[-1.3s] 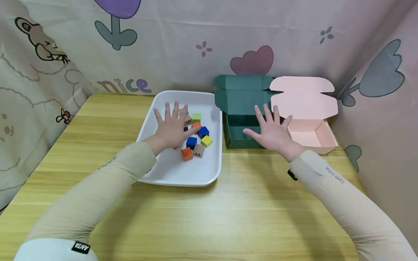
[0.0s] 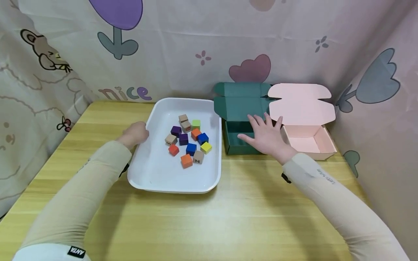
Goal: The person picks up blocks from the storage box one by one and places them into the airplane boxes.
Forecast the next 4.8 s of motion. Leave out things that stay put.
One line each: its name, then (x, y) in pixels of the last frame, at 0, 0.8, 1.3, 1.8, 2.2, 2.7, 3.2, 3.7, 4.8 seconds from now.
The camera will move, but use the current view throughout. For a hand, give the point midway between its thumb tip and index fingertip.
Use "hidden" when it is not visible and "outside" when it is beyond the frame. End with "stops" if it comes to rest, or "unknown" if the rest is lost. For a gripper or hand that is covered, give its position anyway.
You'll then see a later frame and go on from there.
blue cube block: (202, 138) (202, 138) (201, 140) (201, 139) (199, 139) (202, 130) (232, 117) (239, 124) (233, 129)
right hand: (241, 125) (201, 134) (200, 139) (199, 141) (197, 141) (198, 129) (226, 116) (234, 123) (228, 128)

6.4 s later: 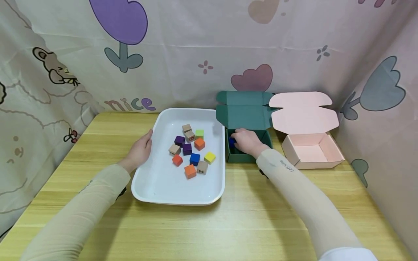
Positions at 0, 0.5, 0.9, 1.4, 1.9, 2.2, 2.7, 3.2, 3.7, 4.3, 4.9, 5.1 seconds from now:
orange cube block: (199, 144) (199, 144) (199, 144) (199, 144) (199, 144) (198, 146) (200, 147) (202, 141) (228, 126) (244, 133) (243, 137) (242, 139)
right hand: (229, 142) (229, 141) (228, 133) (210, 128) (196, 145) (195, 147) (195, 147) (196, 142) (224, 126) (241, 132) (240, 137) (239, 138)

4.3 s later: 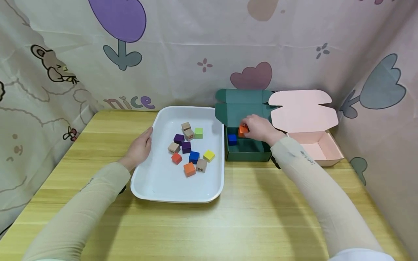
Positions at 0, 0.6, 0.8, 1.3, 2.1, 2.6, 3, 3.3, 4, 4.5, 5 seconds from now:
orange cube block: (243, 131) (242, 136) (242, 137) stops
wooden letter block: (201, 165) (201, 165) (201, 165) (201, 165) (201, 165) (201, 165) (201, 166) (200, 166) (200, 164) (204, 149) (222, 136)
right hand: (240, 131) (240, 136) (239, 137) (235, 139) (233, 134) (201, 146) (195, 167) (196, 166) (195, 164) (201, 150) (220, 136)

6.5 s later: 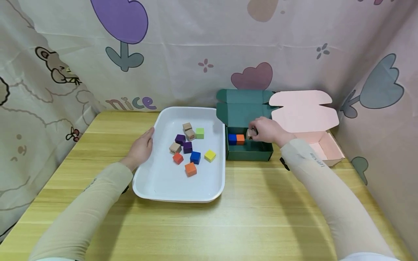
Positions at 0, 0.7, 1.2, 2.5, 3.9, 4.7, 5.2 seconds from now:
wooden letter block: (251, 133) (249, 137) stops
blue cube block: (195, 157) (195, 157) (195, 157) (195, 157) (195, 158) (195, 160) (197, 149)
right hand: (250, 134) (248, 137) (246, 138) (240, 134) (191, 160) (190, 161) (191, 151)

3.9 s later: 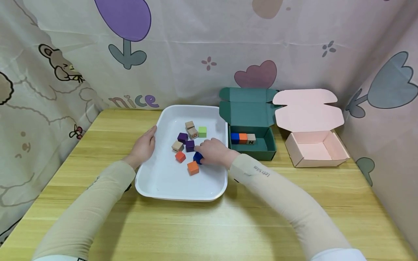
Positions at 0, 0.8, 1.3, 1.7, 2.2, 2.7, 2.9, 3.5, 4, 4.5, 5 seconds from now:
blue cube block: (198, 157) (197, 159) (200, 147) (218, 132) (246, 129) (261, 132) (262, 134) (259, 136) (259, 138) stops
right hand: (193, 158) (192, 160) (193, 150) (212, 133) (243, 128) (257, 131) (259, 133) (256, 136) stops

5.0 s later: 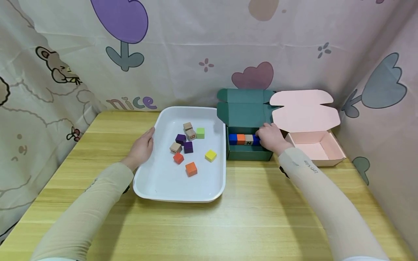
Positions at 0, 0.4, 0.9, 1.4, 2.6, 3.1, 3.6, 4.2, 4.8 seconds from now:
orange cube block: (191, 169) (191, 169) (191, 169) (191, 169) (191, 171) (190, 172) (198, 155) (230, 132) (239, 138)
right hand: (256, 138) (250, 132) (222, 135) (189, 161) (187, 171) (187, 172) (193, 158) (226, 133) (236, 139)

